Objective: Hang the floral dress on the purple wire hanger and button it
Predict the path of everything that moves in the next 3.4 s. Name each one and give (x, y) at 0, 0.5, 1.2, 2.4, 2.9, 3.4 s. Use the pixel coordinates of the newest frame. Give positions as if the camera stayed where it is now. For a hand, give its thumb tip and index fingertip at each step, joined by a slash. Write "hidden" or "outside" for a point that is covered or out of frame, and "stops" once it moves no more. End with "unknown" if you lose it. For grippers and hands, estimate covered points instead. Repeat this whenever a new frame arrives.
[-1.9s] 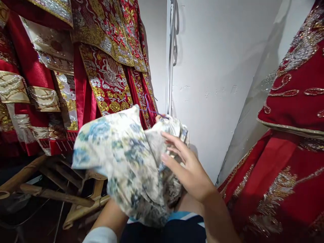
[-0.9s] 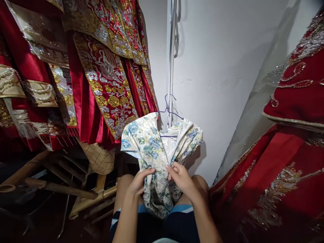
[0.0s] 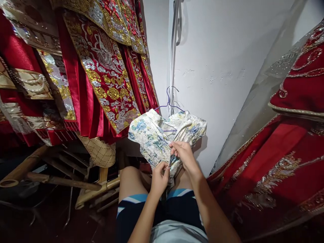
floral dress: (165, 145) (162, 140) (169, 142) (173, 152) (167, 145) (182, 160)
left hand: (168, 166)/(169, 170) (162, 165)/(161, 168) (167, 143)/(170, 141) (152, 143)/(153, 145) (182, 159)/(190, 156) (161, 153)/(154, 156)
right hand: (170, 140)/(169, 146) (166, 112)/(164, 117) (174, 121)/(171, 126) (175, 162)/(178, 169) unknown

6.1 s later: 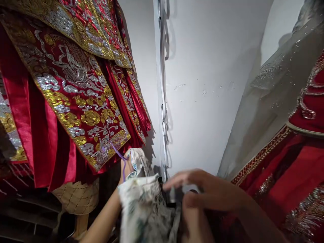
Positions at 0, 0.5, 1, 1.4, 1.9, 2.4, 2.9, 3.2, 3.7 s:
floral dress: hidden (146, 199) (164, 174) (160, 170) (158, 168) (169, 164) (166, 162) (166, 161) (172, 164)
right hand: (183, 201)/(163, 186) (209, 156)/(205, 158) (212, 147)/(208, 148) (168, 193)/(174, 202) (176, 195)/(177, 208) (174, 198)/(178, 214) (173, 206)/(176, 195) (169, 199)/(172, 195) (173, 204)/(179, 210)

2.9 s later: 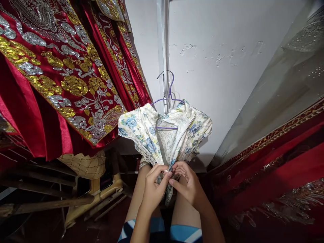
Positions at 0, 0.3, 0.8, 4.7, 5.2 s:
floral dress: (165, 140) (165, 139) (171, 142) (169, 177) (162, 181)
left hand: (170, 172)/(171, 174) (170, 171)/(174, 169) (166, 120)/(168, 120) (169, 175)/(167, 166) unknown
right hand: (170, 179)/(173, 170) (166, 173)/(169, 170) (170, 177)/(176, 183) unknown

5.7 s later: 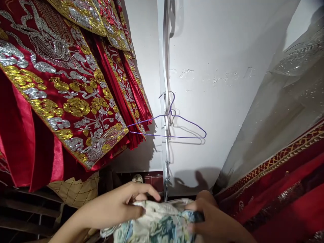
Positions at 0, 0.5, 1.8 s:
floral dress: (157, 223) (167, 189) (171, 167)
left hand: (147, 220)/(159, 208) (128, 157)/(136, 159) (135, 134)/(137, 136)
right hand: (189, 235)/(187, 222) (191, 178)/(189, 184) (195, 148)/(193, 151)

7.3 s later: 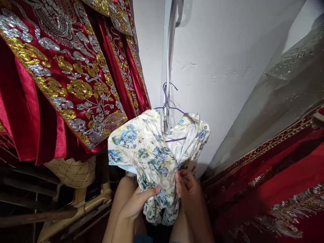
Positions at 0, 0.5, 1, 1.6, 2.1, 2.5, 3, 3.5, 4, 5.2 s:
floral dress: (158, 161) (156, 160) (157, 159) (156, 150) (165, 147) (161, 146) (172, 154) (166, 155) (164, 151) (164, 152)
left hand: (160, 186)/(159, 174) (161, 189)/(156, 172) (146, 172)/(132, 164) (171, 176)/(175, 174) (169, 176)/(171, 177) (168, 165)/(171, 166) (167, 110)/(168, 112) (163, 121)/(164, 120) (163, 128)/(164, 128) (163, 135)/(166, 135)
right hand: (176, 173)/(175, 177) (175, 170)/(176, 181) (176, 175)/(175, 185) (174, 176)/(174, 188) (171, 178)/(170, 174) (169, 180)/(172, 190) (170, 193)/(175, 202) (170, 122)/(167, 120) (168, 119)/(168, 125) (168, 127)/(169, 132)

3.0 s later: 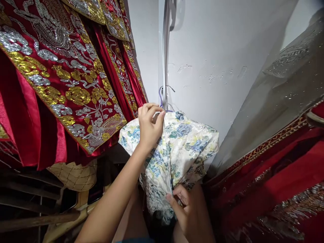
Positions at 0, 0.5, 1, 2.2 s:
floral dress: (170, 157) (163, 158) (162, 153) (162, 154)
left hand: (164, 113)/(165, 115) (160, 124)/(161, 123) (160, 131)/(162, 131) (161, 138)/(163, 138)
right hand: (168, 195)/(174, 205) (166, 125)/(164, 123) (164, 122)/(165, 128) (165, 130)/(167, 134)

